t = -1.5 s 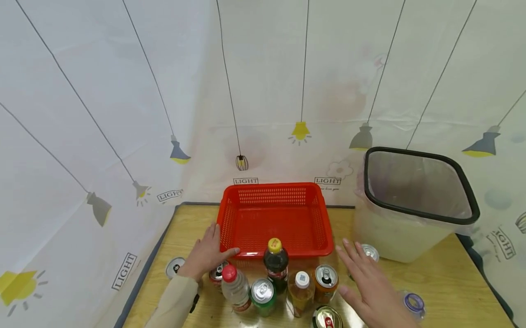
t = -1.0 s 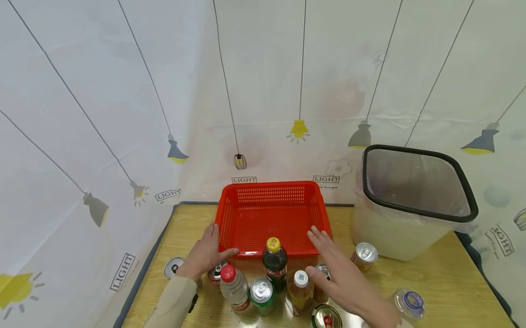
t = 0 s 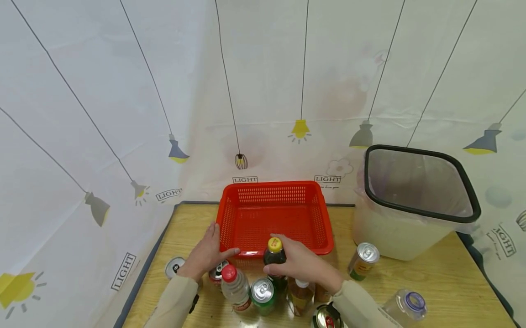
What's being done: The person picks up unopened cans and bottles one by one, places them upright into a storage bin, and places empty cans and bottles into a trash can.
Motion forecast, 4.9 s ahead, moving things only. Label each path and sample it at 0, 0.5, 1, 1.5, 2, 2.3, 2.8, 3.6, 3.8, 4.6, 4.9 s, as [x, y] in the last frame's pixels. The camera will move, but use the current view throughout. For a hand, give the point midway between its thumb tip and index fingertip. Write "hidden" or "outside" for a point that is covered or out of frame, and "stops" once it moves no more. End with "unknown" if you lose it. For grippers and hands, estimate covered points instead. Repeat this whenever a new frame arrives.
cola bottle with yellow cap: [276, 262] [276, 262] [280, 255] [288, 228] [300, 191] [299, 189] [301, 193] stops
right hand: [267, 249] [268, 257] [272, 246] [283, 211] [295, 178] [294, 177] [296, 180] [295, 181] [295, 180] [317, 184] [334, 204]

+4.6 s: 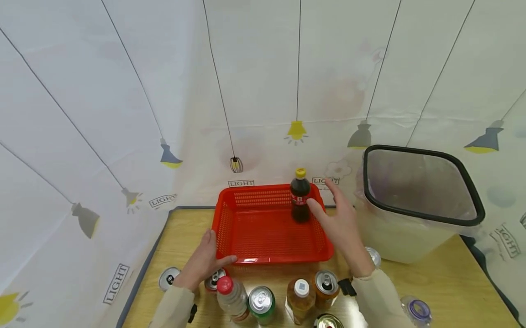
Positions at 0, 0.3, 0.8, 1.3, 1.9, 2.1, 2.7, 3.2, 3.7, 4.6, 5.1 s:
slim orange and green can: [371, 260] [371, 260] [371, 260] [371, 260] [366, 265] [366, 265] [364, 266] [366, 261] [360, 252] [331, 210] [316, 208]
right hand: [315, 188] [332, 208] [351, 233] [362, 242] [363, 248] [361, 249] [358, 252] [355, 247] [349, 237] [323, 198] [311, 193]

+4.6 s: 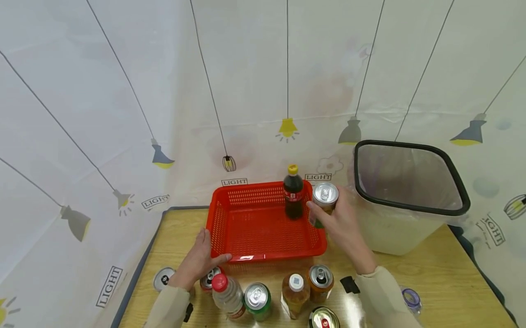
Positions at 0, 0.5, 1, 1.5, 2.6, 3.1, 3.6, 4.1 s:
slim orange and green can: [322, 205] [308, 204] [302, 208] [298, 212] [296, 216] stops
right hand: [315, 194] [304, 190] [296, 195] [294, 207] [293, 209] [296, 200] [314, 207] [330, 239]

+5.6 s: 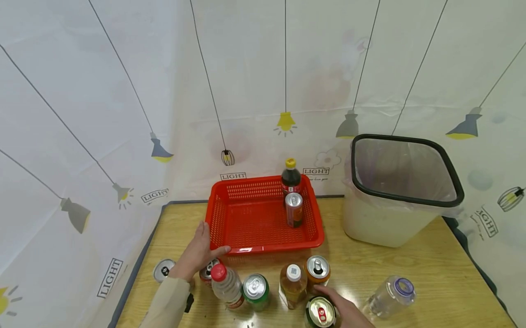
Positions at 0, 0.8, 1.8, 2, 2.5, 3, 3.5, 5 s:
dark green can with gold top and red tab: [320, 314] [323, 312] [334, 276] [331, 260] [316, 226] [307, 219] [301, 223] [296, 228]
right hand: [314, 300] [314, 301] [320, 266] [321, 248] [309, 214] [299, 211] [295, 217] [307, 214]

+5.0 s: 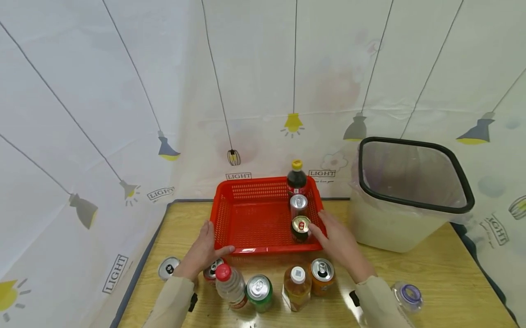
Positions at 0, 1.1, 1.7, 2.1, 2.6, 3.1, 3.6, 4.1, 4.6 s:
tall silver and pink can with black tab: [170, 270] [170, 270] [170, 270] [170, 270] [183, 271] [175, 257] [204, 222] [243, 203] [261, 195]
left hand: [224, 230] [205, 222] [173, 241] [179, 251] [184, 255] [173, 242] [202, 209] [249, 194] [268, 189]
right hand: [312, 215] [317, 228] unknown

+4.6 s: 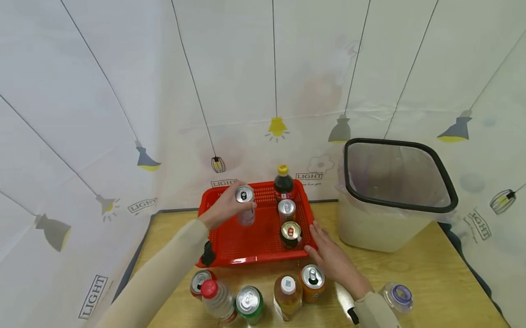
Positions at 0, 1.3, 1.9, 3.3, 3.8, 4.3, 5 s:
tall silver and pink can with black tab: [245, 205] [264, 202] stops
left hand: [255, 195] [270, 193] [263, 192] [213, 212] [202, 244] [210, 268] [232, 282]

